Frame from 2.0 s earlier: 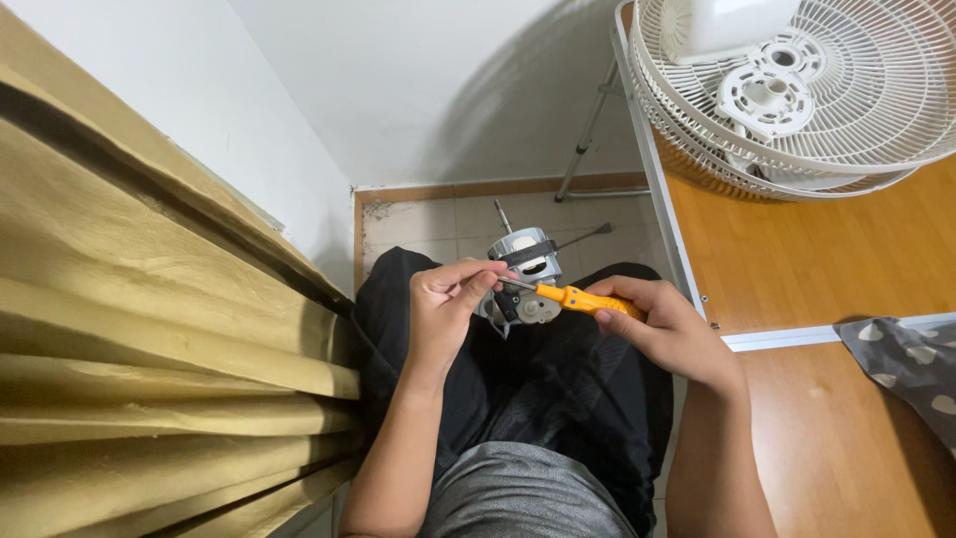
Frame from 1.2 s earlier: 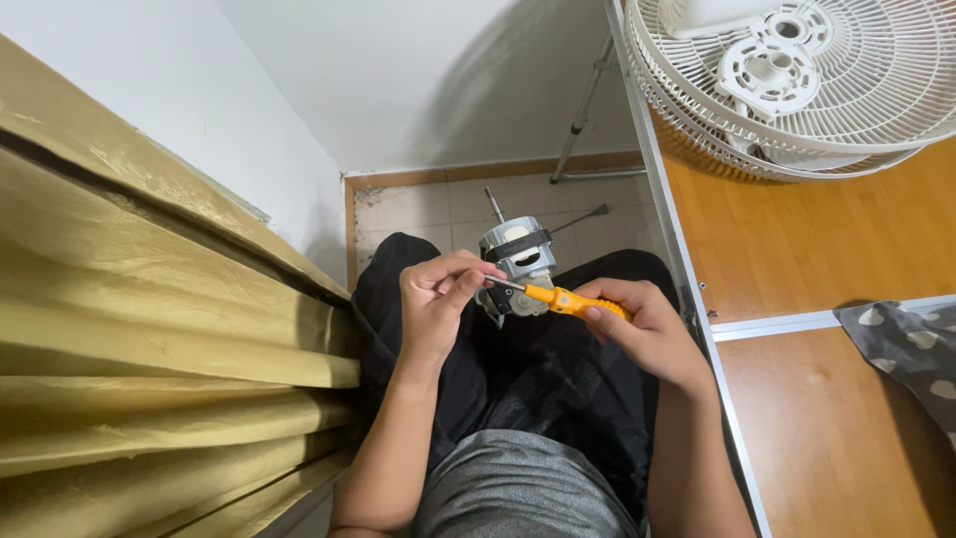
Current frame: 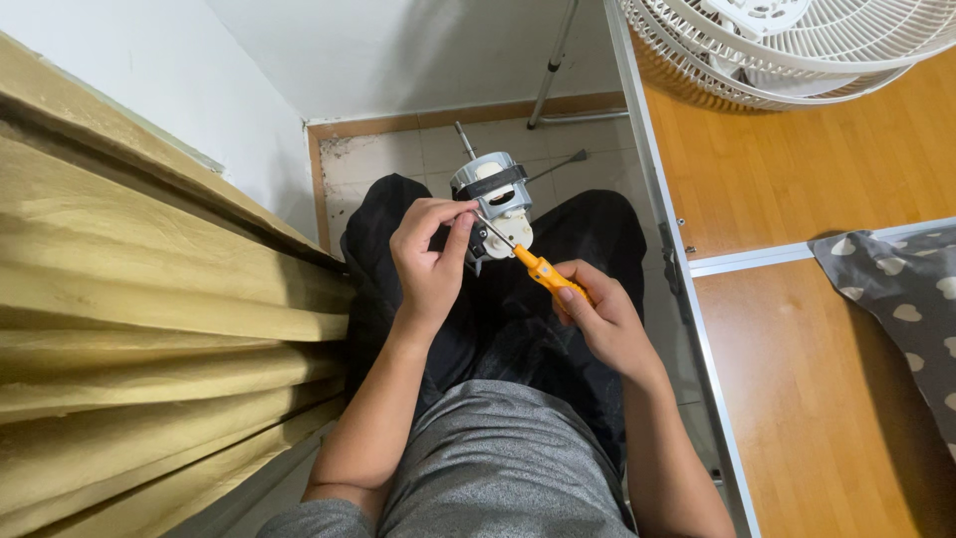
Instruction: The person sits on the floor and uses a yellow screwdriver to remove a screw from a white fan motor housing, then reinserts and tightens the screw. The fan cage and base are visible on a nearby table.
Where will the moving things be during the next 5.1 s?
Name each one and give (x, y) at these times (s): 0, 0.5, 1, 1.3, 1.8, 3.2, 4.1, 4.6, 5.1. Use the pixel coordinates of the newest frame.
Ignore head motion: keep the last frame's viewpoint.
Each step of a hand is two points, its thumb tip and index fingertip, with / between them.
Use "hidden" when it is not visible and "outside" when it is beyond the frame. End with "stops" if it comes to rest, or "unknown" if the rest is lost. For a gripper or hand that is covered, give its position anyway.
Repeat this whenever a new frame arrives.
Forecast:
yellow-handled screwdriver: (538, 267) (543, 277) (549, 295) (551, 296) (552, 299) (541, 307) (542, 303) (548, 315) (551, 316)
metal fan motor with white gearbox: (493, 200) (493, 200) (493, 200) (497, 199) (497, 204) (496, 206) (492, 209) (496, 213) (498, 219)
left hand: (473, 212)/(473, 203) (483, 219)/(484, 211) (472, 216)/(471, 196) (498, 224)/(495, 185) (507, 231)/(503, 176) (508, 234)/(501, 179) (506, 234)/(503, 189) (514, 244)/(496, 175) (515, 252)/(505, 202)
right hand: (558, 287)/(544, 284) (561, 299)/(548, 296) (566, 319)/(553, 314) (563, 320)/(554, 314) (562, 324)/(553, 319) (546, 329)/(529, 325) (547, 321)/(529, 321) (562, 327)/(529, 321) (560, 328)/(531, 328)

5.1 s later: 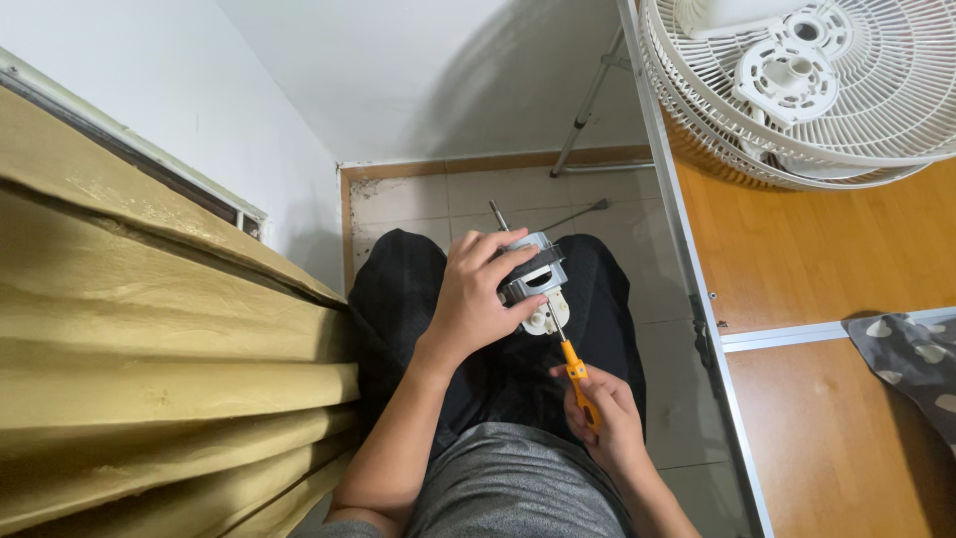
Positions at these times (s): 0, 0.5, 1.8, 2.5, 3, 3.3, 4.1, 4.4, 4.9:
yellow-handled screwdriver: (574, 363) (572, 365) (576, 349) (584, 343) (590, 343) stops
metal fan motor with white gearbox: (532, 276) (529, 280) (526, 261) stops
left hand: (542, 301)/(534, 253) (540, 304)/(533, 257) (539, 284)/(532, 238) (540, 283)/(533, 235) stops
right hand: (583, 376)/(553, 373) (579, 378)/(555, 380) (581, 363)/(581, 348) (581, 361)/(593, 334) (608, 369)/(616, 358) (615, 372)/(618, 355) (617, 382)/(632, 376) (604, 381)/(625, 380) (618, 380)/(635, 365)

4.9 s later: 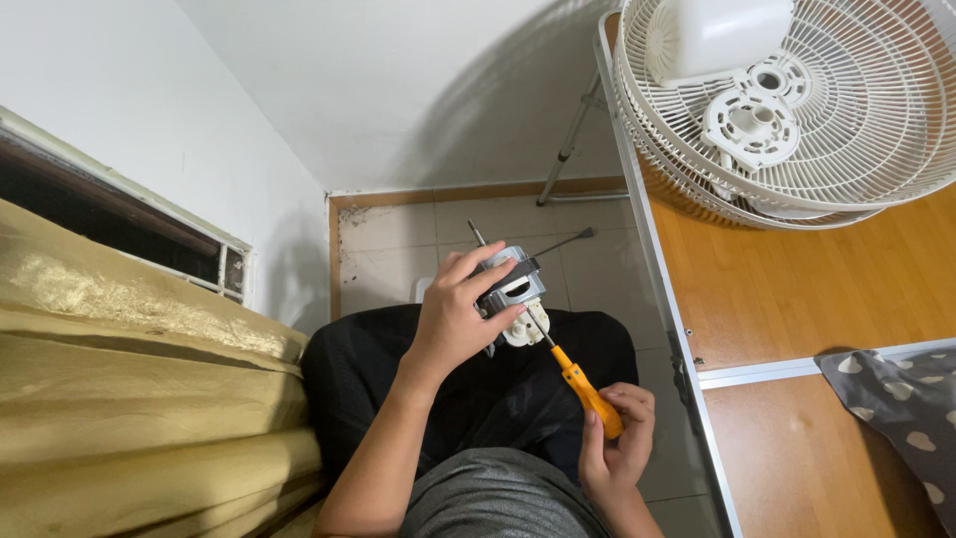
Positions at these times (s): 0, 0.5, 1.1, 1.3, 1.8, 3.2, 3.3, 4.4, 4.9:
yellow-handled screwdriver: (571, 371) (574, 371) (572, 372) (574, 374) (572, 374) (580, 369) (587, 364) (574, 327) (560, 316)
left hand: (522, 308)/(514, 265) (521, 314)/(515, 265) (521, 315)/(514, 266) (522, 315)/(518, 266) (521, 314)/(516, 266) (514, 328)/(513, 274) (513, 330)/(512, 274) (511, 353)/(483, 265) (516, 351)/(488, 266)
right hand: (595, 409)/(611, 395) (603, 408)/(617, 393) (596, 405)/(615, 386) (583, 407)/(603, 398) (590, 402)/(598, 395) (606, 398)/(612, 395) (611, 394)/(617, 391) (586, 323)/(620, 284) (540, 318)/(573, 269)

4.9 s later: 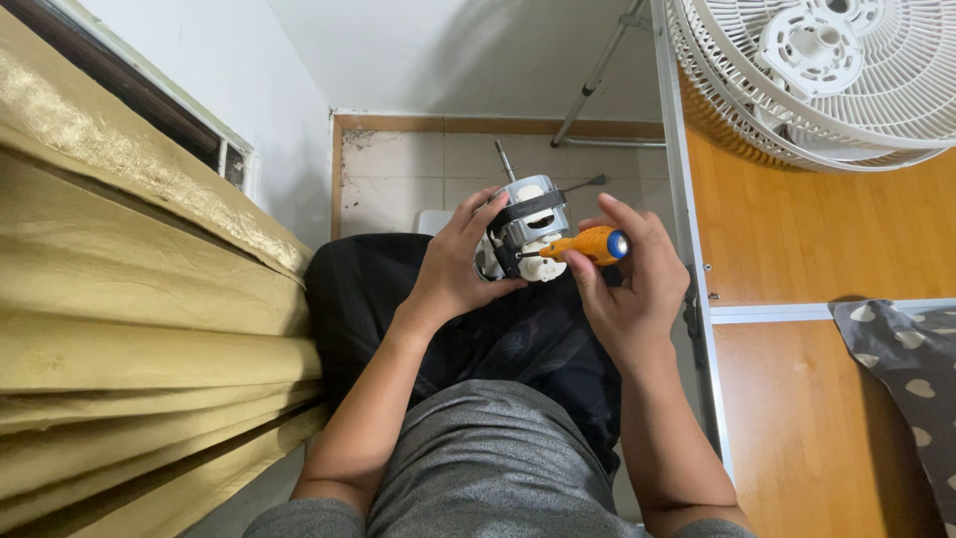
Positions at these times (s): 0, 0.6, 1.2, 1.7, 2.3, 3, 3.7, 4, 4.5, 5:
yellow-handled screwdriver: (583, 247) (574, 251) (571, 262) (566, 253) (560, 258) (556, 255) (557, 262) (556, 259) (556, 266) (562, 258)
left hand: (525, 286)/(505, 194) (528, 291)/(510, 195) (526, 291)/(509, 196) (529, 291)/(509, 195) (547, 299)/(507, 195) stops
right hand: (559, 249)/(603, 195) (551, 254)/(595, 198) (555, 272)/(587, 215) (564, 270)/(580, 229) (539, 270)/(569, 226) (549, 275)/(555, 232) (546, 273)/(564, 233) (556, 275)/(556, 238) (541, 281)/(554, 243) (568, 274)/(572, 239)

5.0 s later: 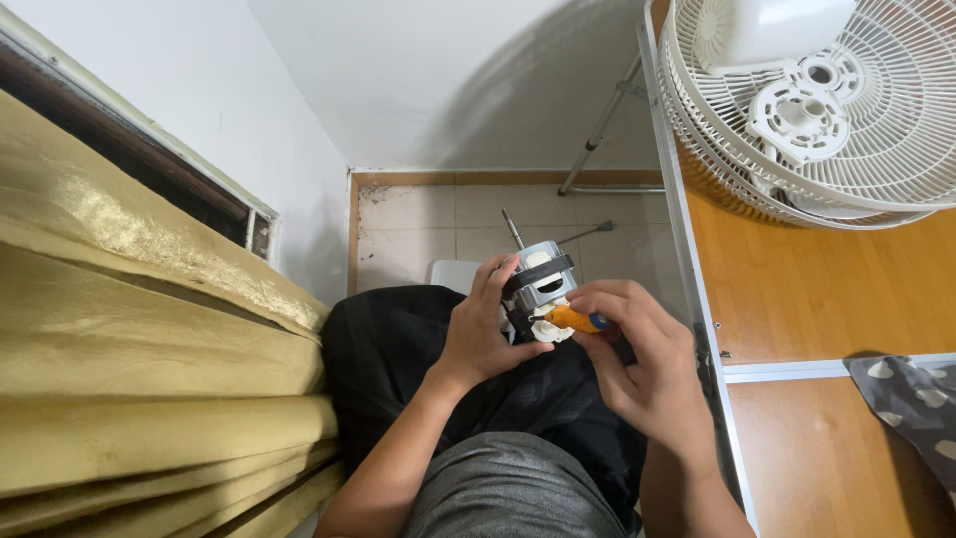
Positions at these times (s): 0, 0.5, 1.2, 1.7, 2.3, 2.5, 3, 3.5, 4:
right hand: (576, 333)/(578, 301) (571, 329)/(580, 287) (572, 331)/(574, 296) (548, 343)/(563, 310) (539, 357)/(547, 328) (559, 334)/(559, 320) (551, 343)/(586, 324) (556, 339)/(579, 314) (548, 350)/(587, 327)

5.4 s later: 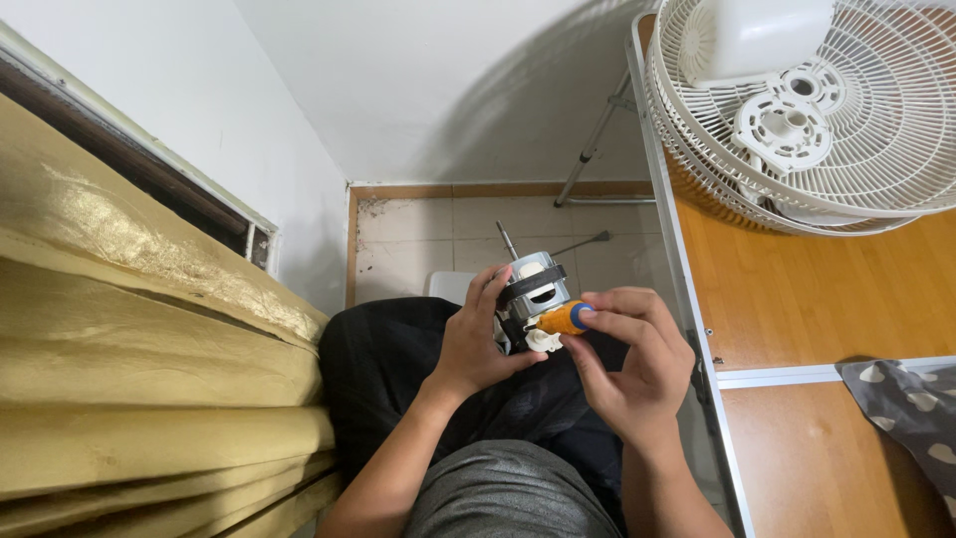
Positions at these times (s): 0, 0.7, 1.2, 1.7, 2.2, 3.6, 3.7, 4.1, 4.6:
right hand: (560, 337)/(589, 316) (548, 345)/(597, 322) (559, 336)/(590, 317) (560, 345)/(588, 324) (551, 354)/(586, 334) (562, 345)/(588, 329) (550, 352)/(588, 336) (570, 340)/(600, 330) (555, 340)/(602, 326)

